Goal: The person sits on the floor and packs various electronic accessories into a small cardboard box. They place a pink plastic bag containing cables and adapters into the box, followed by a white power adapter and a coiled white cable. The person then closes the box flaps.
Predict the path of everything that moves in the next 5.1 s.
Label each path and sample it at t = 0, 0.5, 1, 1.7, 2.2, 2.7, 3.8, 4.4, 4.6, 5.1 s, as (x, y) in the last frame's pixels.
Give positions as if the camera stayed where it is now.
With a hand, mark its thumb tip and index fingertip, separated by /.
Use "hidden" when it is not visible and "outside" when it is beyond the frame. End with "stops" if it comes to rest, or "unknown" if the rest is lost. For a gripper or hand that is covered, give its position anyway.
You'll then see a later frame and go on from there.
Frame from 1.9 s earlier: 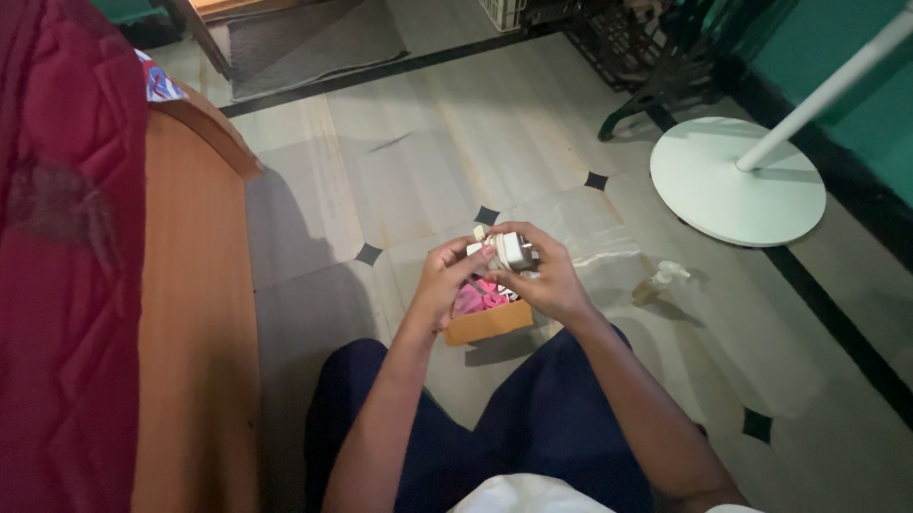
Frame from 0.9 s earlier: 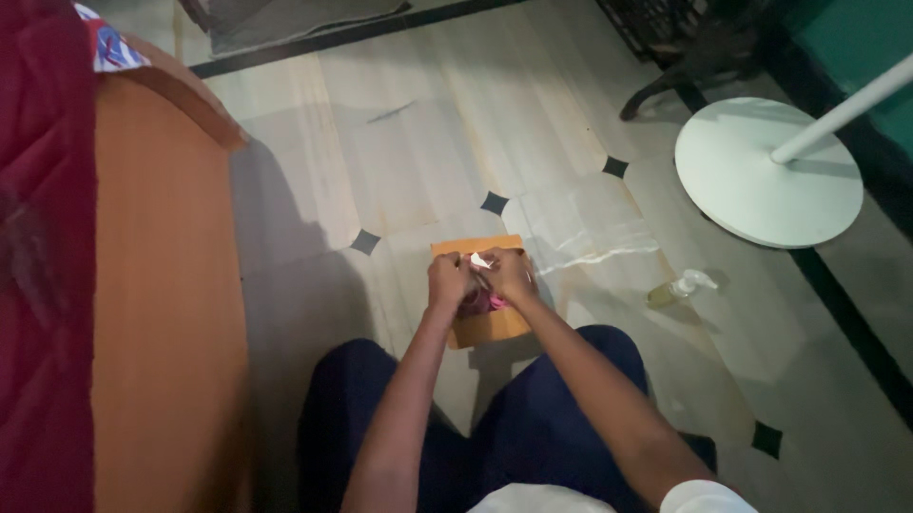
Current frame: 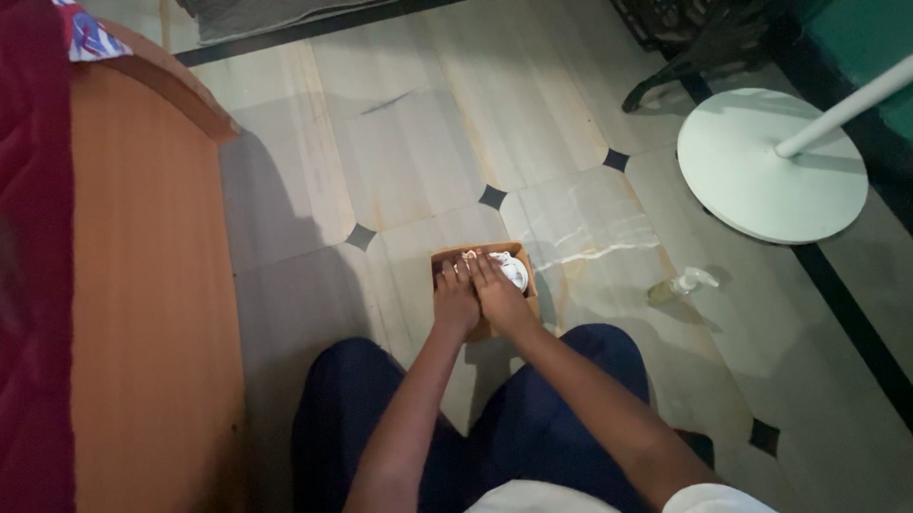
small cardboard box with black tape: (484, 289) (484, 289) (486, 292) (484, 277) (483, 274) (479, 271) (477, 283) stops
left hand: (472, 288)/(457, 256) (473, 291)/(457, 255) (479, 296)/(480, 274) (473, 288)/(476, 275) (486, 296)/(484, 276) (485, 309)/(478, 302) (470, 295)/(474, 271) (475, 266)/(454, 243) (478, 267)/(465, 241) (485, 272)/(472, 242)
right hand: (484, 289)/(471, 256) (485, 291)/(472, 258) (532, 291)/(546, 272) (521, 290)/(531, 278) (515, 244)/(521, 232) (522, 231)/(509, 226) (498, 301)/(507, 290) (486, 274)/(490, 240) (484, 274)/(487, 242) (489, 274)/(483, 244)

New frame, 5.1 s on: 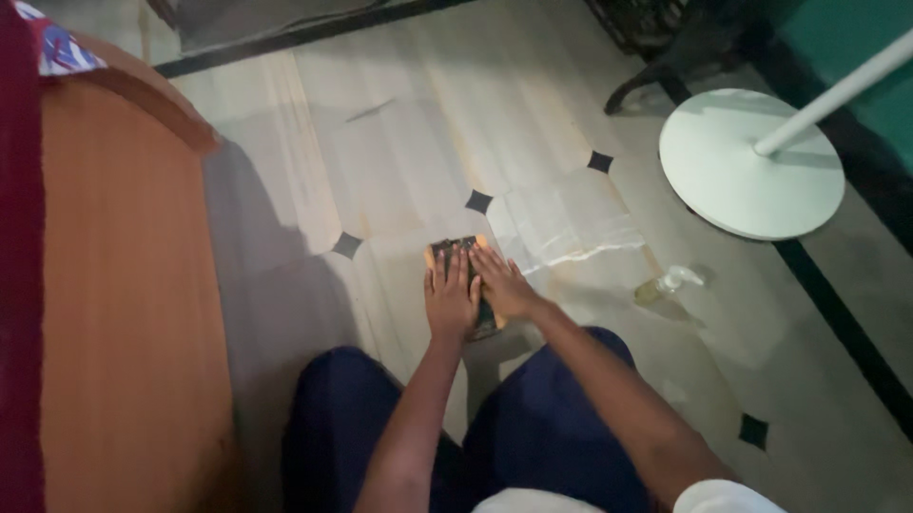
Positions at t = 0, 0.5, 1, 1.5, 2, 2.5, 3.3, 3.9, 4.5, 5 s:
left hand: (477, 280)/(463, 250) (477, 286)/(458, 256) (477, 282)/(459, 248) (485, 284)/(461, 248) (471, 277)/(455, 250) (462, 275)/(441, 248) (452, 277)/(425, 256) (456, 277)/(437, 250) (462, 278)/(445, 253) (473, 281)/(461, 254)
right hand: (481, 281)/(474, 252) (467, 273)/(463, 243) (451, 269)/(454, 236) (450, 271)/(453, 235) (471, 273)/(467, 245) (466, 275)/(470, 242) (483, 269)/(494, 238) (476, 276)/(478, 241) (472, 279)/(467, 247) (473, 282)/(466, 250)

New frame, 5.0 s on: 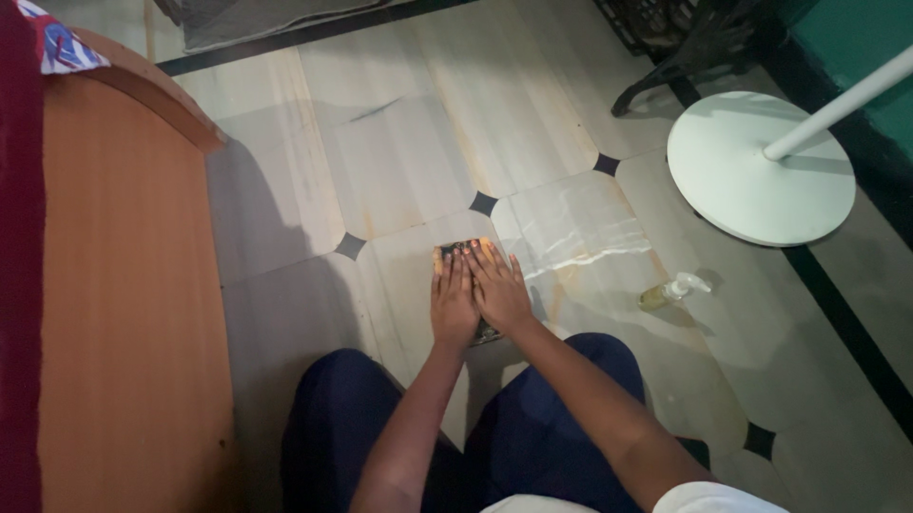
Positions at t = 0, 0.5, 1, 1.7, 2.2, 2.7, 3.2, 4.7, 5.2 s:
left hand: (475, 283)/(464, 255) (473, 282)/(460, 256) (456, 289)/(431, 261) (455, 286)/(435, 258) (452, 285)/(435, 257) (468, 285)/(447, 255) (469, 287)/(454, 255) (464, 287)/(452, 257) (474, 285)/(464, 257)

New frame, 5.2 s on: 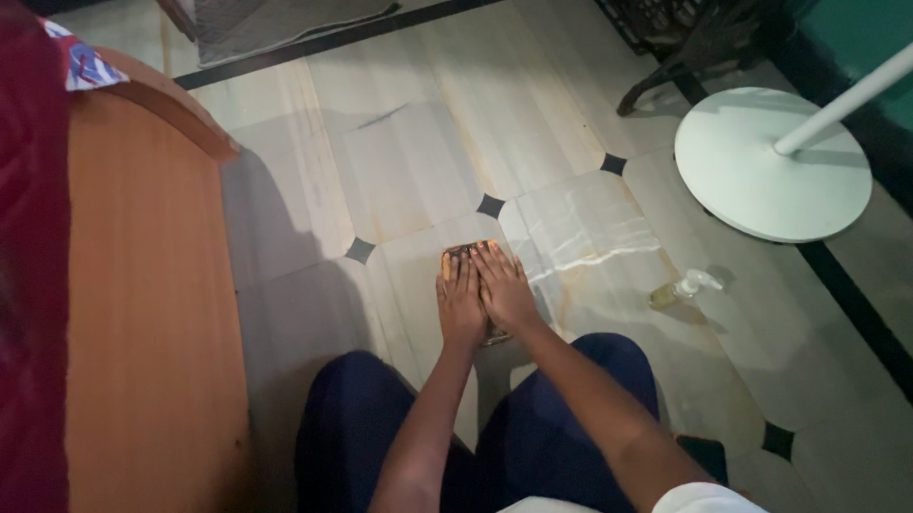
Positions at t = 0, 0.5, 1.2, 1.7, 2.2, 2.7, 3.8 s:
left hand: (481, 284)/(471, 257) (478, 283)/(468, 258) (477, 286)/(468, 257) (468, 279)/(449, 252) (447, 274)/(436, 259) (454, 273)/(434, 257) (489, 267)/(474, 233)
right hand: (483, 283)/(475, 250) (482, 281)/(474, 251) (481, 284)/(475, 250) (485, 278)/(488, 246) (494, 270)/(497, 242) (495, 267)/(502, 239) (496, 287)/(493, 251)

